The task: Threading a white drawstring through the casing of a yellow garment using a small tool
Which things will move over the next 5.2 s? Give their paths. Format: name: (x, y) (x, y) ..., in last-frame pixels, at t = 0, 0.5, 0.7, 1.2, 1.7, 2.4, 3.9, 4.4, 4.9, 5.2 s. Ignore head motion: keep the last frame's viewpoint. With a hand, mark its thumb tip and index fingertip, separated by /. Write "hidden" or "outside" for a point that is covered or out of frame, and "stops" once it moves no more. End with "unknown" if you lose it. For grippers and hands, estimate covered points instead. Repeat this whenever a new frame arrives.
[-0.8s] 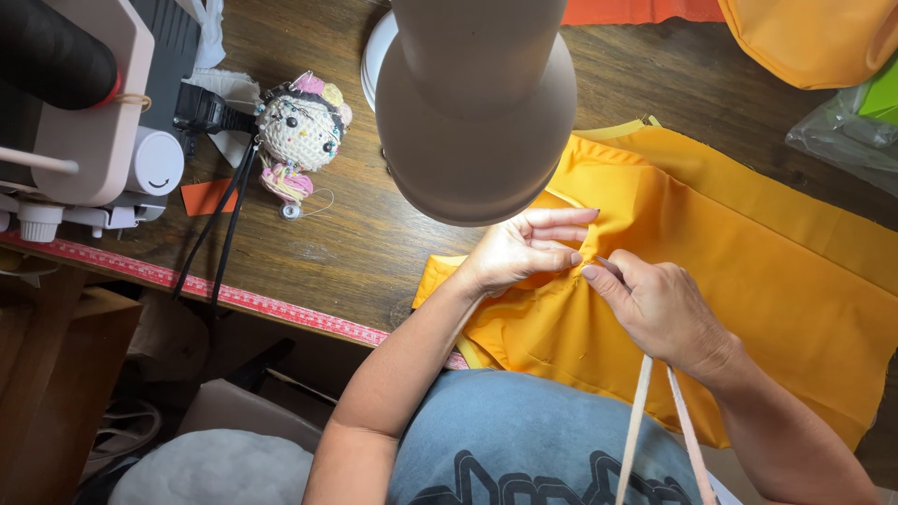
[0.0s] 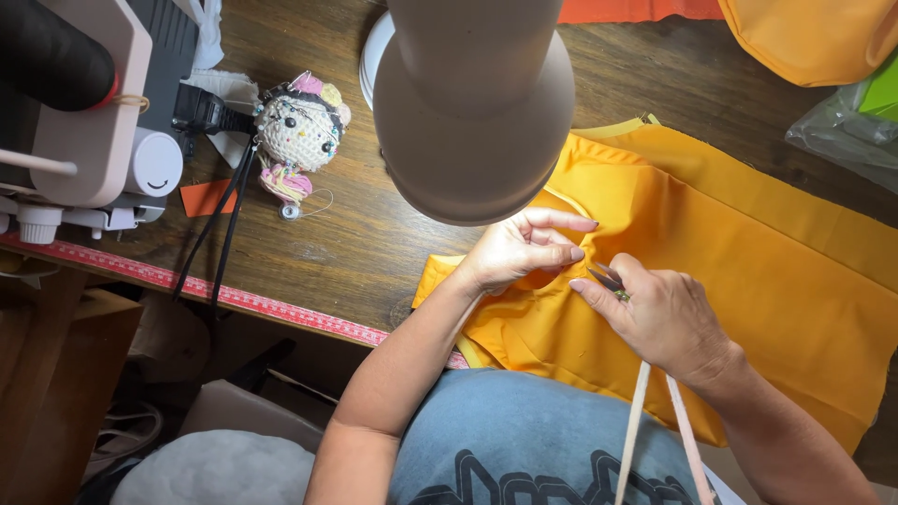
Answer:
yellow sleeveless garment: (688, 292) (684, 288) (683, 289) (682, 294) (681, 291) (684, 296) (684, 321) (684, 319) stops
green thread snips: (617, 288) (613, 284) (614, 278) (616, 272) (610, 272) (606, 316) (617, 312) (661, 326) (630, 308) (648, 321)
left hand: (580, 256)/(587, 223) (580, 253)/(585, 221) (579, 251)/(582, 218) (579, 249)/(581, 216) (579, 251)/(583, 218) (571, 260)/(583, 218) (567, 276)/(573, 236) (569, 269)/(573, 235) (568, 281)/(574, 244) (558, 284)/(562, 272)
right hand: (583, 281)/(625, 292) (583, 275)/(617, 290) (586, 272)/(617, 286) (587, 267)/(620, 286) (580, 269)/(610, 285) (569, 313)/(589, 314) (598, 276)/(597, 281) (617, 291)/(628, 278) (597, 276)/(603, 284) (595, 295)/(601, 296)

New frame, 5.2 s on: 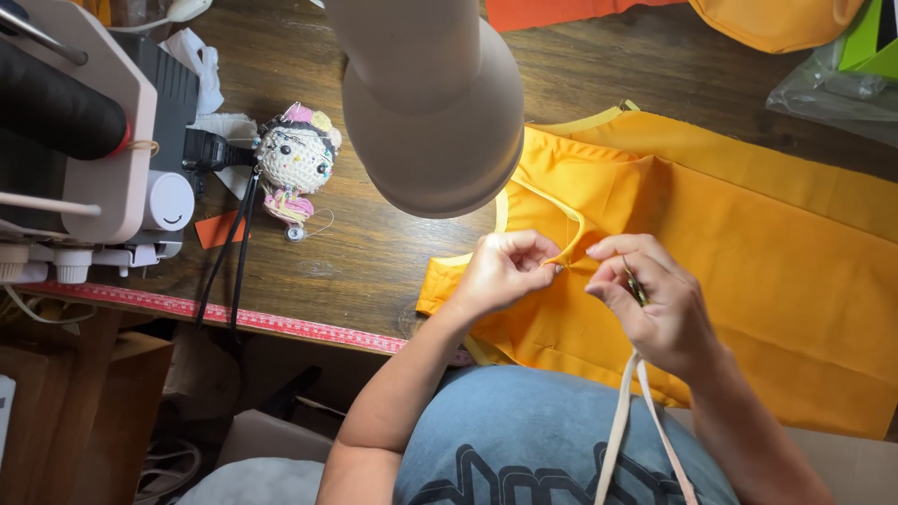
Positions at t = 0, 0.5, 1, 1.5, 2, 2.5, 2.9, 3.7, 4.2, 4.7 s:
yellow sleeveless garment: (682, 283) (683, 283) (691, 285) (690, 285) (688, 290) (679, 275) (669, 279) (660, 281) (659, 281) (660, 291)
green thread snips: (634, 286) (621, 290) (634, 308) (596, 382) stops
left hand: (558, 271)/(560, 259) (559, 294)/(558, 295) (590, 255)/(591, 254) (586, 259)/(588, 262) (537, 230)/(545, 233) (483, 275)/(458, 278) (476, 293)/(442, 283) (524, 271)/(517, 270) (542, 286)/(541, 290) (467, 274)/(448, 259)
right hand: (589, 273)/(594, 273) (593, 266)/(594, 278) (586, 283)/(594, 298) (586, 290)/(618, 255) (578, 188)/(593, 151) (555, 121)/(557, 119) (547, 124)/(556, 124) (552, 205)/(556, 207) (562, 213)/(558, 218) (613, 195)/(613, 198)

